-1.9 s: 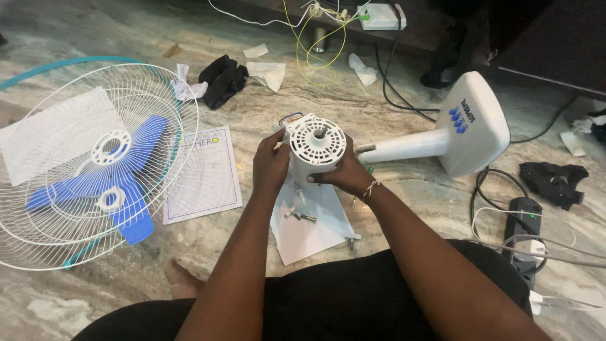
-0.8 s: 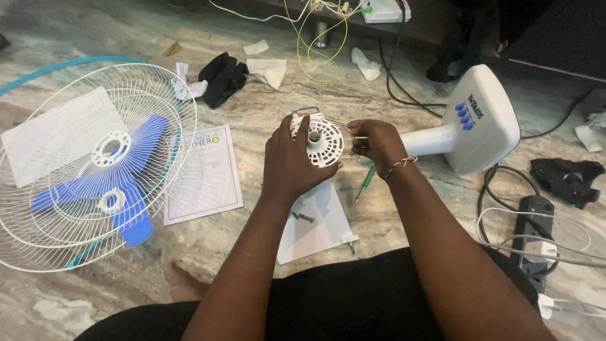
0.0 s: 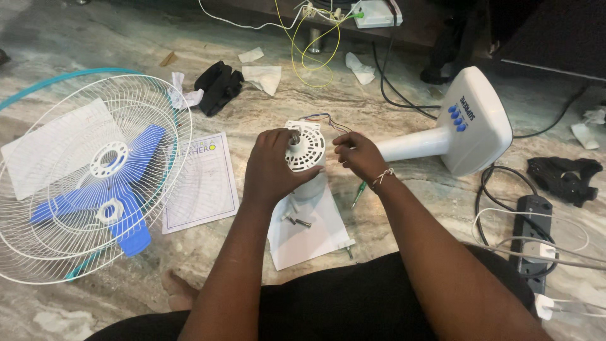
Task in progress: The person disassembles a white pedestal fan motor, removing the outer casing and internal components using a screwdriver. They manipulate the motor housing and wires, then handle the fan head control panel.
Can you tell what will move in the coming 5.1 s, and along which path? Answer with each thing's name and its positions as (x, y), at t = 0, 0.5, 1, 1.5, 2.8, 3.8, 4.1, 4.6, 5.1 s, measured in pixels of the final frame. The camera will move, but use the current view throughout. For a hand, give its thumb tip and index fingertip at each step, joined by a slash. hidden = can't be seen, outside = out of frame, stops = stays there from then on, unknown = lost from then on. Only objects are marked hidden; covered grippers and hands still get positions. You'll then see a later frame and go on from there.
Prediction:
white round vented motor cover: (300, 147) (301, 156) (299, 150) (300, 149) (302, 160) (295, 167) (295, 169) (296, 169) (289, 171)
left hand: (319, 170)/(295, 135) (317, 181)/(295, 150) (323, 185)/(291, 143) (319, 171)/(292, 140) (324, 152)/(309, 139) (321, 151)/(302, 136) (320, 153)/(297, 138) (321, 146)/(298, 133) (299, 126)/(294, 141)
right hand: (340, 150)/(337, 146) (322, 187)/(327, 155) (302, 185)/(326, 134) (295, 190)/(317, 124) (297, 198)/(308, 132) (298, 205)/(303, 146) (296, 205)/(301, 146) (299, 206)/(301, 141) (299, 204)/(299, 138)

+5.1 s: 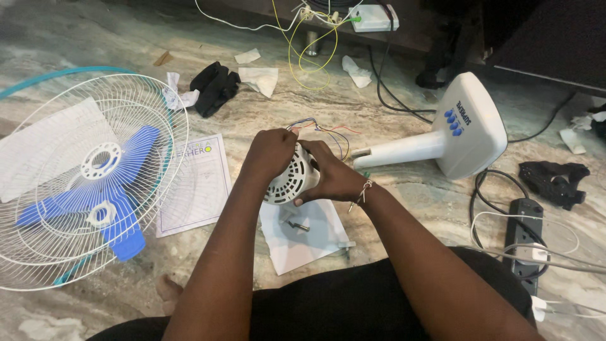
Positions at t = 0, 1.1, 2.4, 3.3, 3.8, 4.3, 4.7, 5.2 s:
white round vented motor cover: (286, 174) (283, 177) (292, 161) (323, 169) (338, 176) (336, 177) (332, 176) (324, 167)
white cylindrical motor housing: (306, 183) (301, 191) (299, 192) (315, 188) (326, 193) (326, 194) (323, 194) (319, 190)
left hand: (296, 129)/(291, 144) (310, 146)/(291, 160) (312, 179)/(289, 134) (342, 204)/(291, 140) (349, 214)/(315, 143) (349, 214)/(324, 154) (346, 209)/(325, 159) (340, 202)/(310, 148)
right hand: (296, 208)/(296, 141) (305, 162)/(300, 160) (311, 162)/(306, 159) (319, 138)/(329, 146) (327, 166)/(331, 145) (328, 167)/(343, 141) (324, 169)/(345, 137) (338, 153)/(341, 147)

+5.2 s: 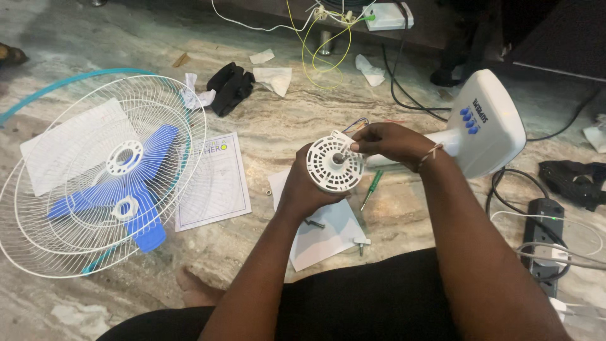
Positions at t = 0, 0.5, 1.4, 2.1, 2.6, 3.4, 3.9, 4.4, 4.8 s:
white round vented motor cover: (335, 163) (332, 165) (329, 164) (310, 141) (314, 155) (308, 150) (311, 148) (316, 153) (310, 151)
white cylindrical motor housing: (330, 186) (328, 187) (326, 186) (316, 174) (314, 184) stops
left hand: (351, 197)/(321, 144) (348, 194)/(317, 146) (341, 198)/(312, 146) (325, 165)/(287, 118) (330, 185)/(309, 147) (320, 180)/(305, 141) (332, 170)/(316, 122) (328, 182)/(323, 129) (327, 183)/(294, 118)
right hand: (349, 150)/(351, 144) (344, 176)/(343, 145) (340, 175)/(344, 147) (332, 159)/(339, 158) (331, 188)/(324, 129) (324, 175)/(327, 144) (329, 172)/(326, 148) (329, 176)/(327, 156) (327, 175)/(322, 151)

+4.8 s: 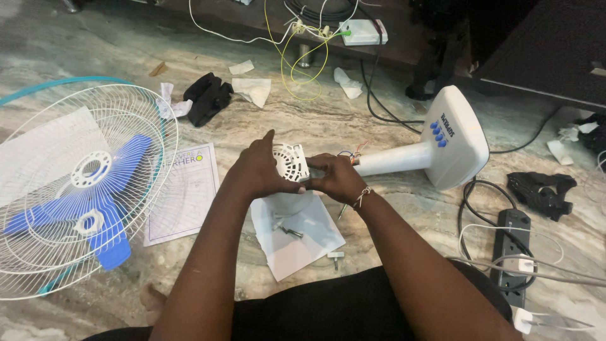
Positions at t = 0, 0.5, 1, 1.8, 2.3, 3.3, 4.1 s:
white round vented motor cover: (287, 163) (286, 167) (281, 169) (285, 158) (294, 162) (305, 173) (307, 178)
left hand: (303, 195)/(271, 129) (308, 181)/(273, 137) (271, 135)/(262, 154) (251, 136)/(266, 139) (310, 193)/(276, 151) (315, 204)/(295, 156) (316, 208)/(289, 157)
right hand: (304, 187)/(300, 163) (304, 190)/(305, 170) (303, 192)/(304, 170) (307, 183)/(309, 166) (316, 185)/(310, 164) (266, 166)/(294, 154) (270, 179)/(297, 158)

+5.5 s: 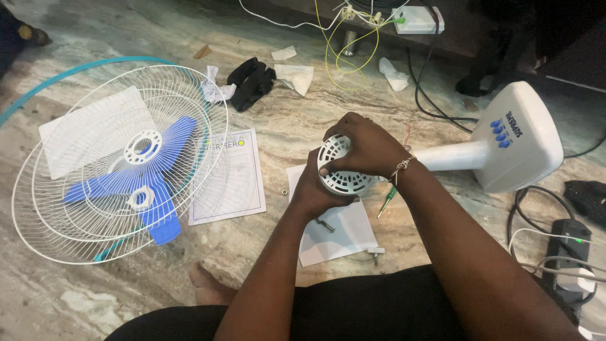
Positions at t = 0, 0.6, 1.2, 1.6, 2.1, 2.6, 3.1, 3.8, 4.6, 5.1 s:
white round vented motor cover: (347, 165) (347, 170) (350, 171) (351, 164) (352, 163) (356, 161) stops
white cylindrical motor housing: (340, 184) (340, 187) (343, 188) (345, 183) (348, 181) (350, 180) (348, 178) (350, 179) stops
left hand: (356, 202)/(328, 149) (352, 209)/(330, 149) (352, 211)/(334, 149) (360, 203)/(334, 143) (362, 200)/(339, 144) (363, 197)/(336, 141) (362, 197)/(336, 140) (367, 196)/(343, 140) (362, 197)/(338, 140) (373, 191)/(346, 142)
right hand: (328, 172)/(328, 141) (334, 161)/(348, 146) (350, 167)/(348, 150) (349, 158)/(356, 147) (349, 157)/(351, 147) (360, 154)/(364, 147) (356, 153)/(355, 144) (356, 153)/(357, 148) (351, 149)/(356, 142) (357, 142)/(355, 135)

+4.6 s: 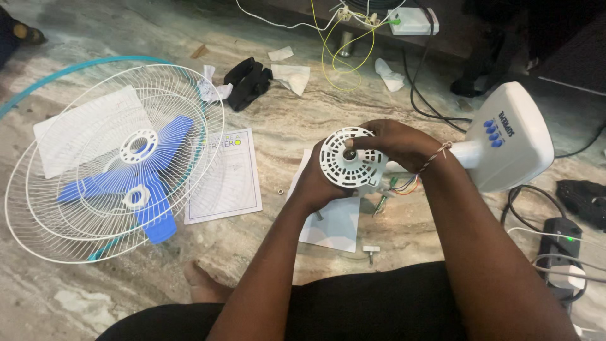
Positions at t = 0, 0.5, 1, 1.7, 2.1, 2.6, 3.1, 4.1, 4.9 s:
white round vented motor cover: (351, 157) (353, 155) (356, 155) (370, 135) (359, 137) (311, 148) (266, 174) (262, 170) (262, 170)
white cylindrical motor housing: (346, 176) (350, 176) (353, 175) (343, 172) (344, 172) (341, 184) (341, 184) (347, 166) (319, 142)
metal fan motor with wires: hidden hidden hidden (346, 168) (348, 171) (351, 174) (347, 170) (349, 157) (401, 136)
left hand: (359, 194)/(335, 137) (369, 188)/(342, 139) (363, 193)/(341, 141) (357, 198)/(331, 138) (352, 190)/(329, 133) (284, 135)/(288, 129) (246, 174)/(250, 173) (354, 194)/(323, 140) (328, 169)/(289, 130)
right hand: (348, 146)/(353, 138) (354, 139)/(352, 131) (355, 132)/(354, 126) (390, 104)/(381, 101) (386, 109)/(375, 107) (347, 135)/(344, 127) (334, 158)/(334, 152) (361, 138)/(356, 138) (466, 90)/(451, 93)

